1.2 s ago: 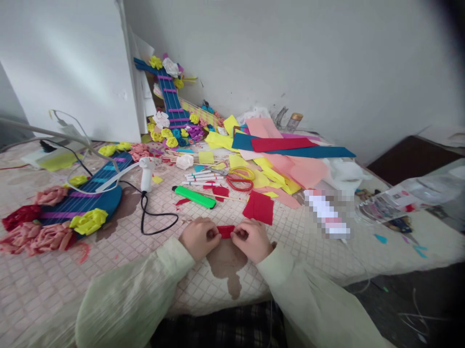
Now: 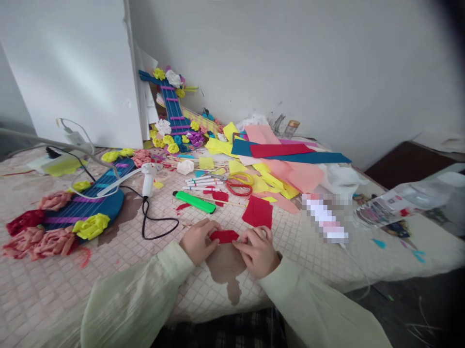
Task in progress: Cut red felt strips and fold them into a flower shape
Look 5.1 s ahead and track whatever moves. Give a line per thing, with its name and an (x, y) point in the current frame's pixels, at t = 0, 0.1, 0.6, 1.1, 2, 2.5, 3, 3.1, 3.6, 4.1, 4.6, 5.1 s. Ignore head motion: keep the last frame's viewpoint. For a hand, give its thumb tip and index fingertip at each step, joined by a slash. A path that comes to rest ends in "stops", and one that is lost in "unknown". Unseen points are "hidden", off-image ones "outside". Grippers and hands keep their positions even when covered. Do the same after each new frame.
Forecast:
folded red felt strip: (225, 236) (225, 236) (222, 234) (225, 233) (219, 213) (203, 194) (210, 193) (217, 193) (207, 219) (209, 212) (207, 206) (207, 204)
folded red felt strip: (183, 206) (183, 206) (183, 206) (183, 206) (183, 206) hidden hidden hidden hidden (188, 206) (194, 196) (206, 199)
left hand: (215, 240)/(221, 233) (215, 240)/(223, 236) (221, 237)/(222, 237) (217, 238)/(221, 233) (221, 220)/(219, 223) (204, 202)/(204, 205) (199, 204)/(198, 193) (190, 207)/(192, 202) (184, 209)/(185, 206) (184, 210)/(182, 208) (187, 207)/(187, 200) (203, 211)/(202, 205)
right hand: (243, 247)/(233, 245) (243, 248)/(234, 244) (232, 236)/(227, 236) (233, 237)/(231, 234) (229, 206)/(226, 203) (209, 187)/(208, 192) (220, 188)/(219, 193) (221, 188)/(221, 193) (205, 213)/(212, 216) (207, 208)/(213, 210) (210, 202)/(214, 207) (211, 201)/(213, 206)

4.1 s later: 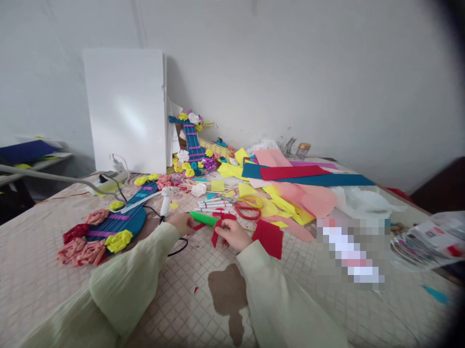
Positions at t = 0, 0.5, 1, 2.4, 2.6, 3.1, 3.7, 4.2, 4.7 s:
folded red felt strip: (216, 234) (213, 228) (214, 225) (217, 226) (217, 226) (218, 227) (221, 218) (218, 223) (218, 221)
folded red felt strip: (198, 226) (201, 217) (212, 220) (217, 223) (217, 223) (218, 224) (219, 218) (217, 224) (216, 222)
left hand: (195, 231)/(192, 229) (194, 228)/(195, 221) (209, 232)/(209, 227) (216, 223)/(217, 222) (216, 223)/(217, 222) (218, 224)/(218, 222) (218, 226)/(220, 218) (216, 227)/(218, 226) (218, 231)/(216, 219)
right hand: (214, 229)/(220, 232) (215, 224)/(220, 229) (217, 223)/(219, 228) (219, 221)/(220, 226) (219, 222)/(219, 226) (218, 222)/(220, 227) (220, 219)/(222, 225) (224, 215)/(225, 222) (227, 212)/(226, 217)

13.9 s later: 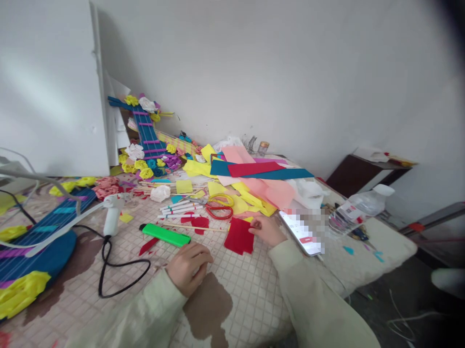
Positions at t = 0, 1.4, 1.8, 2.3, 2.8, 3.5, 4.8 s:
red felt rectangle: (240, 235) (230, 216) (185, 221) (199, 240) (192, 233) (194, 230) (197, 228)
left hand: (203, 262)/(214, 264) (210, 254)/(218, 249) (177, 228)/(183, 217) (197, 239)/(199, 249) (190, 230)/(193, 240) (187, 232)/(192, 236) (188, 233)/(187, 235)
right hand: (252, 230)/(252, 228) (241, 221)/(245, 220) (183, 245)/(181, 245) (206, 223)/(205, 224) (207, 228)/(201, 224) (213, 228)/(205, 223) (209, 225)/(212, 224)

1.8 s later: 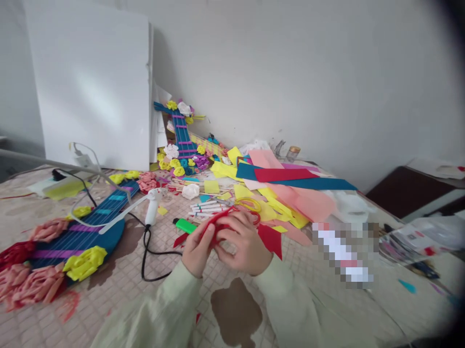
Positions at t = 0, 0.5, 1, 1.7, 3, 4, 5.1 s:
red felt rectangle: (220, 221) (231, 241) (225, 234) (227, 231) (230, 230) (231, 238) (233, 237)
left hand: (215, 227)/(218, 217) (231, 241)/(232, 251) (225, 231)/(226, 241) (222, 232)/(227, 237) (223, 233)/(221, 235) (230, 236)/(227, 234) (235, 245)/(234, 248)
right hand: (220, 245)/(217, 244) (240, 226)/(236, 226) (241, 231)/(235, 226) (245, 232)/(239, 226) (242, 228)/(244, 227) (244, 227)/(244, 218) (243, 226)/(244, 220)

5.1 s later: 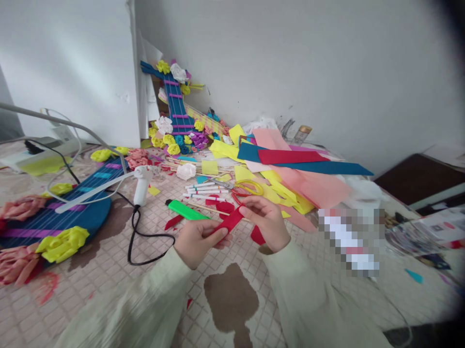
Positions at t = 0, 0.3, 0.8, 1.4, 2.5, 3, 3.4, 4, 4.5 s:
red felt rectangle: (230, 221) (230, 222) (231, 222) (230, 216) (230, 220) (228, 211) (229, 210) (230, 217) (230, 217)
right hand: (242, 210)/(243, 203) (242, 208)/(244, 202) (243, 208)/(245, 202) (234, 214)/(234, 218) (239, 209)/(234, 210) (227, 220)/(227, 227) (230, 217)/(231, 225) (246, 203)/(245, 206) (246, 204)/(243, 207)

